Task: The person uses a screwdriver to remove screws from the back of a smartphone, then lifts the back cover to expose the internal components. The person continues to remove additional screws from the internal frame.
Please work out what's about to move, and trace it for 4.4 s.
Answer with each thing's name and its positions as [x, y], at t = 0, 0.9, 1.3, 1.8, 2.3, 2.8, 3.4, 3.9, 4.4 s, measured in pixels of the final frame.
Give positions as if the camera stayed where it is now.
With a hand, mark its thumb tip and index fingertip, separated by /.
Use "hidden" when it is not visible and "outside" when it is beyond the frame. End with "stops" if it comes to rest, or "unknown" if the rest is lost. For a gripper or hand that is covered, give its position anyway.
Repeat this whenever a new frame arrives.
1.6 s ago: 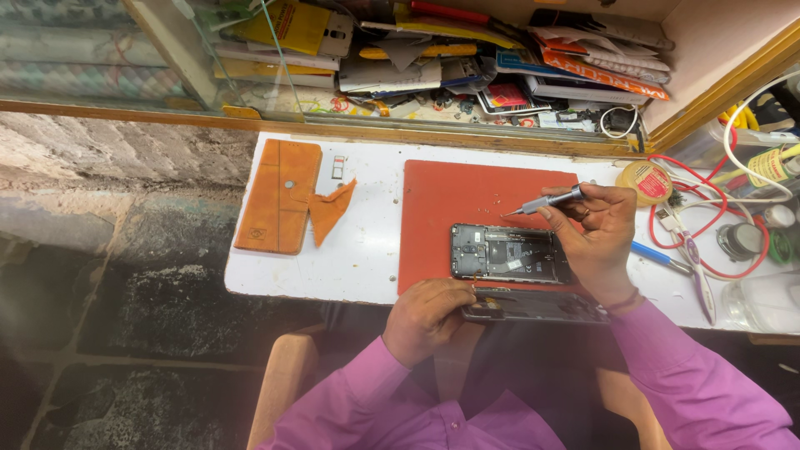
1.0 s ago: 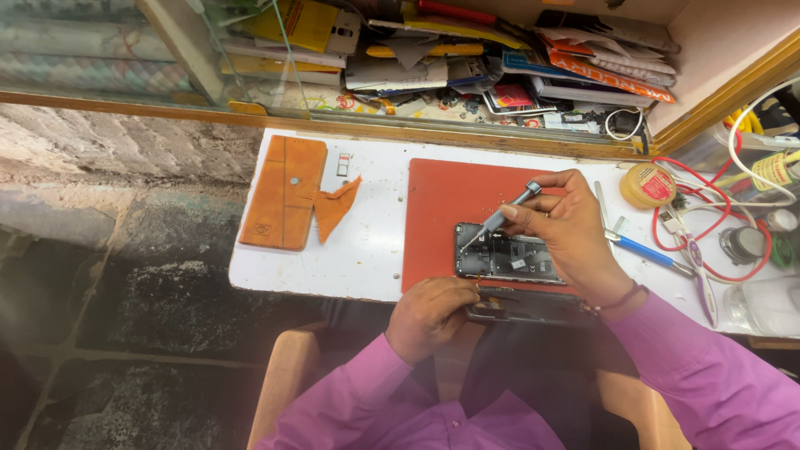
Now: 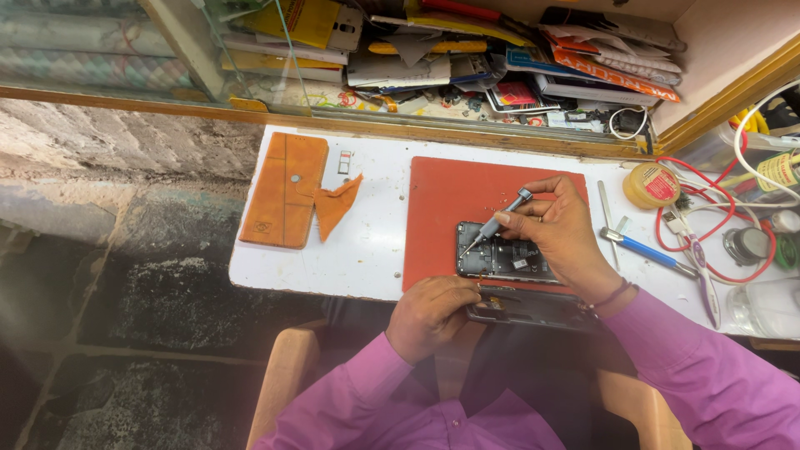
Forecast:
grey precision screwdriver: [498, 220] [473, 248] [473, 246] [482, 244] stops
right hand: [507, 216]/[526, 190] [474, 266]/[468, 232] [469, 262]/[467, 237] [469, 259]/[467, 227] [471, 259]/[467, 228] [471, 258]/[467, 226] [471, 254]/[467, 231] stops

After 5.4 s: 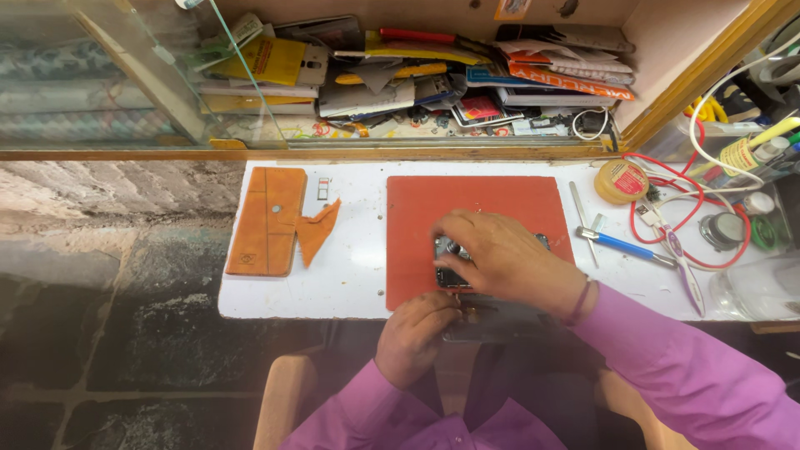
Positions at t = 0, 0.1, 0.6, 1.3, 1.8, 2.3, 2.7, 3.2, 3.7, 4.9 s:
grey precision screwdriver: [448, 246] [447, 251] [448, 253] [459, 245] [458, 257] [458, 255] [460, 254] [454, 245] [493, 248] [547, 226]
right hand: [444, 267]/[436, 244] [444, 268]/[434, 245] [440, 267]/[429, 240] [454, 266]/[444, 230] [446, 277]/[438, 243] [447, 274]/[444, 237] [444, 272]/[447, 235] [442, 266]/[450, 228] [495, 269]/[508, 238] [549, 232]/[552, 218]

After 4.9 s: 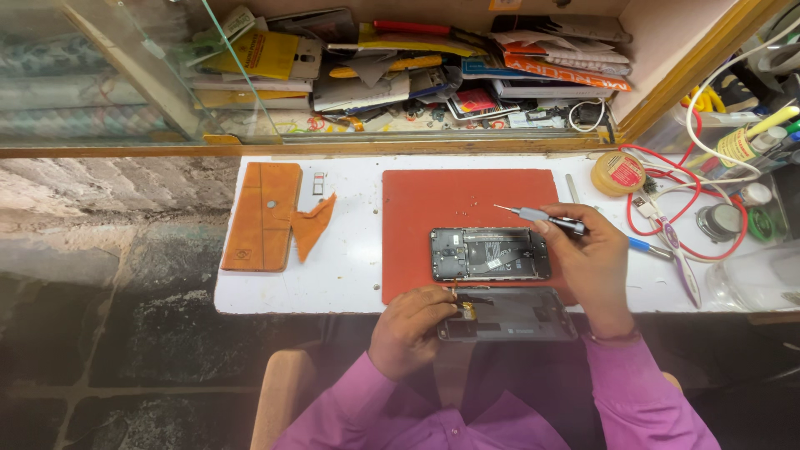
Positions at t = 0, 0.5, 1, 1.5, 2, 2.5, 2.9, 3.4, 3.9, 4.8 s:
grey precision screwdriver: [542, 217] [521, 221] [516, 203] [580, 230] [580, 277] [566, 265] [596, 282] [594, 289] [617, 293] [626, 297]
grey phone back cover: [505, 314] [503, 312] [504, 312] [502, 310] [501, 308] [492, 296] stops
left hand: [446, 324]/[452, 307] [469, 351]/[452, 309] [467, 348]/[452, 313] [466, 350]/[451, 321] [467, 348]/[454, 318] [455, 334]/[446, 304] [453, 338]/[439, 302] [453, 203]/[446, 193] [460, 208]/[445, 194] [465, 204]/[445, 191]
right hand: [544, 224]/[548, 209] [520, 227]/[525, 213] [514, 210]/[520, 196] [582, 241]/[590, 226] [587, 282]/[594, 273] [576, 271]/[584, 263] [602, 287]/[617, 275] [601, 295]/[618, 282] [626, 300]/[642, 287] [635, 305]/[651, 292]

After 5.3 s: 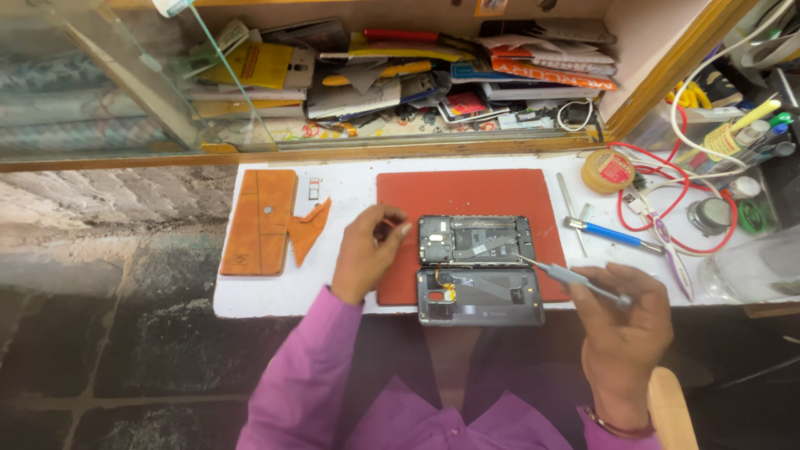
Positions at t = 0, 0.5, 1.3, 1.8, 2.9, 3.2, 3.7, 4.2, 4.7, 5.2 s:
grey precision screwdriver: [575, 279] [481, 231] [464, 225] [462, 250] [458, 260] [458, 261] [459, 262] [464, 264] [470, 266] [474, 267]
left hand: [408, 227]/[404, 219] [398, 244]/[393, 235] [393, 240]/[389, 234] [411, 254]/[408, 246] [389, 247]/[394, 260] [401, 252]/[400, 251] [402, 254]/[397, 249] [408, 252]/[408, 249] [408, 251]/[410, 251] [413, 255]/[417, 254]
right hand: [577, 289]/[611, 271] [475, 240]/[497, 207] [460, 232]/[474, 198] [461, 261]/[491, 225] [463, 270]/[489, 244] [465, 271]/[490, 249] [466, 270]/[488, 251] [470, 273]/[488, 257] [473, 278]/[491, 263] [477, 279]/[496, 261]

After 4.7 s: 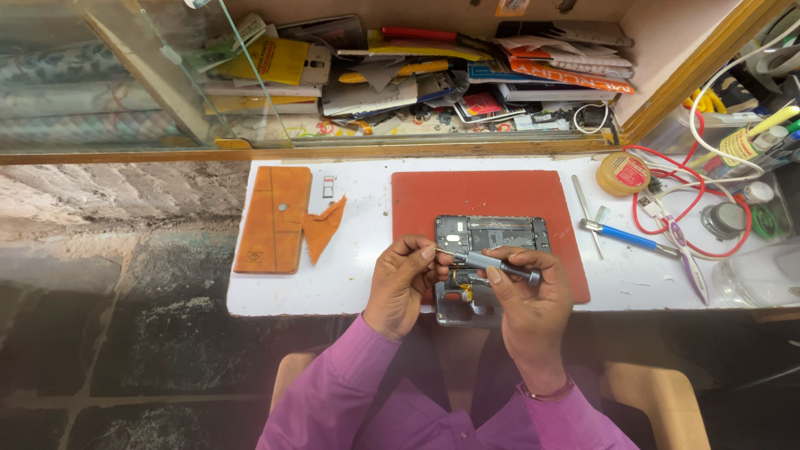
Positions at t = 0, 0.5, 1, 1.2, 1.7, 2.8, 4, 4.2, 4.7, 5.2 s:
grey precision screwdriver: [491, 264] [496, 265] [497, 264] [500, 264] [512, 252] [475, 217] [454, 212] [452, 219] [453, 203] [450, 211]
left hand: [428, 248]/[430, 248] [432, 252]/[436, 251] [434, 254]/[437, 253] [436, 255]/[439, 254] [438, 258]/[441, 247] [404, 236]/[407, 227] [429, 241]/[418, 218] [454, 234]/[432, 183] [458, 224]/[444, 159] [446, 224]/[426, 161]
right hand: [494, 275]/[514, 260] [499, 276]/[519, 259] [503, 273]/[521, 255] [505, 270]/[520, 255] [511, 262]/[534, 237] [470, 225]/[477, 204] [439, 225]/[443, 182] [449, 213]/[428, 177] [458, 211]/[450, 176] [488, 215]/[447, 186]

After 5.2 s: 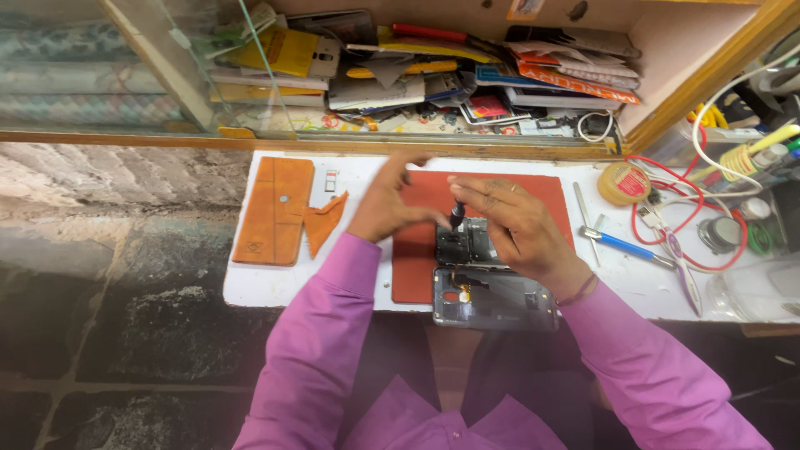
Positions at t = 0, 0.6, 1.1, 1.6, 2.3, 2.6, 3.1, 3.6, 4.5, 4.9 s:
grey precision screwdriver: [458, 214] [463, 216] [458, 215] [453, 214] [458, 210] [464, 210] [537, 190] [527, 194] [509, 193] [503, 196]
left hand: [451, 227]/[435, 163] [454, 229]/[441, 174] [453, 230]/[438, 170] [463, 239]/[463, 217] [464, 230]/[458, 186] [463, 231]/[461, 179] [425, 183]/[425, 174] [422, 183]/[423, 176] [457, 215]/[462, 200] [452, 208]/[451, 204]
right hand: [494, 219]/[455, 188] [506, 214]/[464, 193] [503, 216]/[458, 190] [495, 223]/[450, 191] [502, 222]/[460, 184] [487, 223]/[468, 183] [531, 196]/[558, 164] [526, 198]/[545, 166] [524, 191]/[543, 171] [519, 195]/[538, 175]

